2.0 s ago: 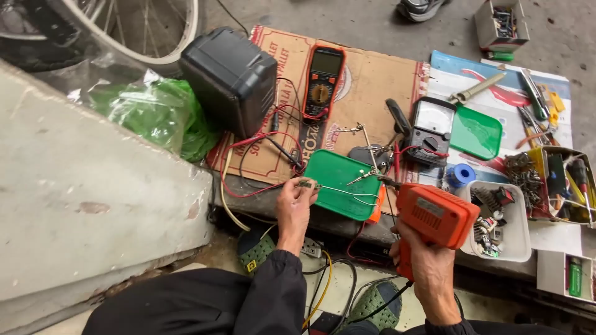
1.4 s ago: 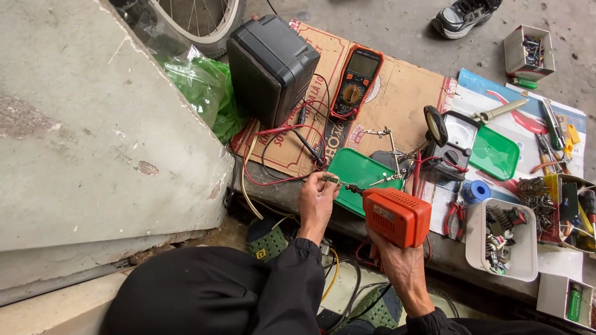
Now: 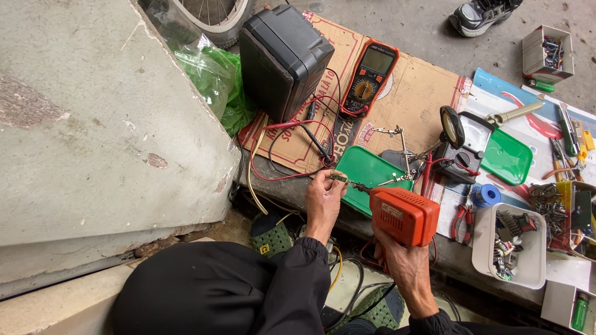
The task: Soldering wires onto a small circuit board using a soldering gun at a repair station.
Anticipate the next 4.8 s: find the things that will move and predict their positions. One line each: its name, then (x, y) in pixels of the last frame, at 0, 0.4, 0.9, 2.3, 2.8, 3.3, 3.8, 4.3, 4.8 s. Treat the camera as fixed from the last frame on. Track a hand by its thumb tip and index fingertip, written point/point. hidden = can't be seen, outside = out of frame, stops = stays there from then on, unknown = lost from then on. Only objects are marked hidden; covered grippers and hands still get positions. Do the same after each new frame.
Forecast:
orange soldering gun: (403, 216) (403, 216) (399, 216) (400, 219) (462, 240) (417, 226) (478, 249) (499, 268) (491, 265)
small green circuit board: (338, 177) (338, 177) (338, 176) (340, 177) (341, 179) (336, 176) (344, 180) (383, 221) (382, 225)
left hand: (343, 181)/(342, 176) (342, 183)/(342, 176) (342, 183)/(342, 176) (342, 182)/(343, 176) (343, 181)/(341, 175) (340, 180)/(339, 175) (354, 179)/(352, 173) (410, 219)/(420, 206) (410, 224)/(421, 216)
right hand: (376, 225)/(377, 239) (375, 225)/(376, 240) (377, 227)/(381, 217) (408, 239)/(374, 218) (424, 241)/(454, 208) (388, 235)/(388, 246) (437, 248)/(435, 240) (466, 262)/(460, 257) (458, 260)/(453, 254)

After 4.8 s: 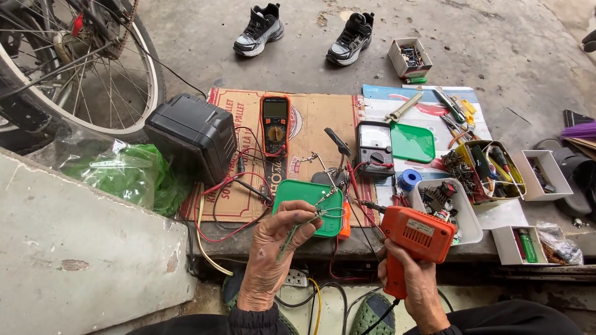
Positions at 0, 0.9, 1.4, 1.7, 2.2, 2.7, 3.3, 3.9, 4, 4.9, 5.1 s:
orange soldering gun: (416, 235) (415, 236) (413, 237) (412, 236) (389, 240) (362, 243) (367, 244) (384, 244) (393, 241) (415, 240) (415, 241)
small green circuit board: (289, 239) (295, 241) (299, 242) (298, 243) (294, 219) (284, 226) (287, 227) (304, 227) (308, 238) (361, 258) (359, 258)
left hand: (312, 229)/(313, 219) (319, 230)/(321, 215) (308, 226)/(323, 216) (309, 224)/(324, 217) (297, 217)/(298, 211) (287, 222)/(288, 219) (290, 217)/(293, 219) (308, 222)/(307, 213) (323, 237)/(317, 224) (355, 280)/(349, 257) (356, 275)/(347, 259)
right hand: (391, 242)/(389, 239) (390, 243)/(386, 239) (389, 244)/(384, 239) (388, 244)/(383, 239) (366, 251)/(361, 248) (341, 257)/(338, 259) (346, 258)/(343, 257) (358, 255)/(356, 250) (361, 250)/(359, 247) (374, 243)/(376, 237) (373, 247)/(374, 240)

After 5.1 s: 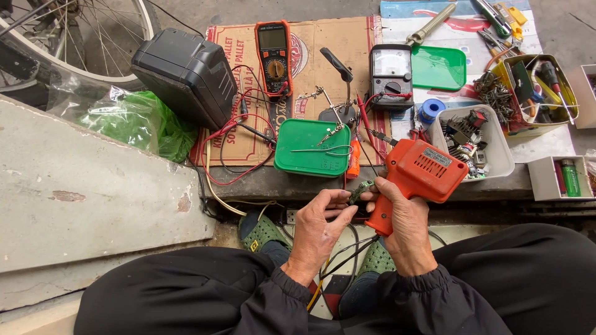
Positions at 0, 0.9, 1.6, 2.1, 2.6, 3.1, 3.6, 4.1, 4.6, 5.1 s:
orange soldering gun: (424, 172) (420, 170) (429, 171) (368, 192) (358, 191) (351, 193) (346, 192) (345, 191) (344, 190) (340, 194)
small green circuit board: (360, 192) (358, 194) (341, 187) (294, 173) (292, 164) (285, 163) (280, 163) (278, 162) (278, 163) (261, 173)
left hand: (356, 209)/(347, 193) (354, 207)/(352, 198) (342, 200)/(340, 195) (298, 187)/(301, 181) (299, 182)/(305, 179) (296, 179)/(305, 176) (296, 179)/(303, 173) (295, 179)/(303, 174) (295, 178)/(303, 174) (292, 181)/(299, 181)
right hand: (376, 180)/(379, 173) (375, 181)/(377, 172) (383, 174)/(386, 169) (338, 208)/(340, 206) (332, 207)/(339, 183) (327, 210)/(333, 187) (322, 209)/(327, 191) (320, 207)/(325, 190) (319, 206)/(323, 189) (317, 209)/(320, 218)

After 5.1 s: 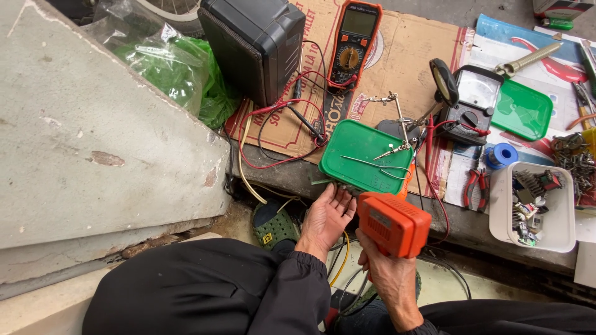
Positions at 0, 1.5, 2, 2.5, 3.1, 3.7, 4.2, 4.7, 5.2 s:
orange soldering gun: (392, 224) (475, 238) (477, 204) (464, 201) stops
tiny metal electronic component: hidden (373, 196) (390, 209) (415, 225) (470, 219) (419, 176) (415, 173) (422, 191) (416, 194)
left hand: (330, 186)/(336, 187) (365, 203)/(371, 196) (381, 212)/(378, 202) (407, 224)/(403, 215) (430, 204)/(441, 201) (394, 178)/(396, 171) (397, 180)/(396, 174) (413, 200)/(417, 182) (408, 203)/(414, 186)
right hand: (361, 233)/(361, 242) (451, 223)/(431, 223) (461, 184)/(434, 185) (472, 238)/(456, 227) (522, 272)/(517, 245) (443, 192)/(443, 182) (427, 190)/(427, 181) (429, 206)/(429, 198) (420, 211)/(421, 201)

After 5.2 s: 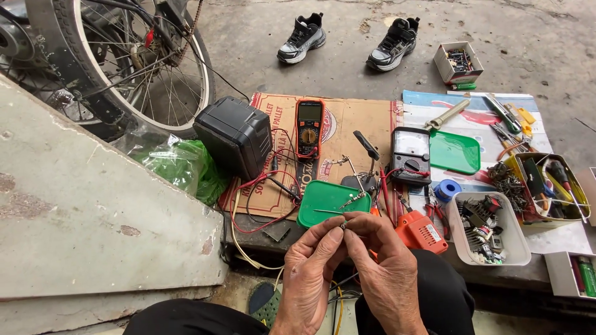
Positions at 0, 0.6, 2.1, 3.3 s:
tiny metal electronic component: (344, 225) (337, 229) (342, 242) (340, 244)
left hand: (338, 232)/(344, 221) (331, 234)/(338, 224) (337, 242)/(350, 233) (335, 245)/(346, 236)
right hand: (349, 237)/(348, 230) (345, 242)/(342, 233) (348, 243)/(342, 238) (346, 245)/(338, 241)

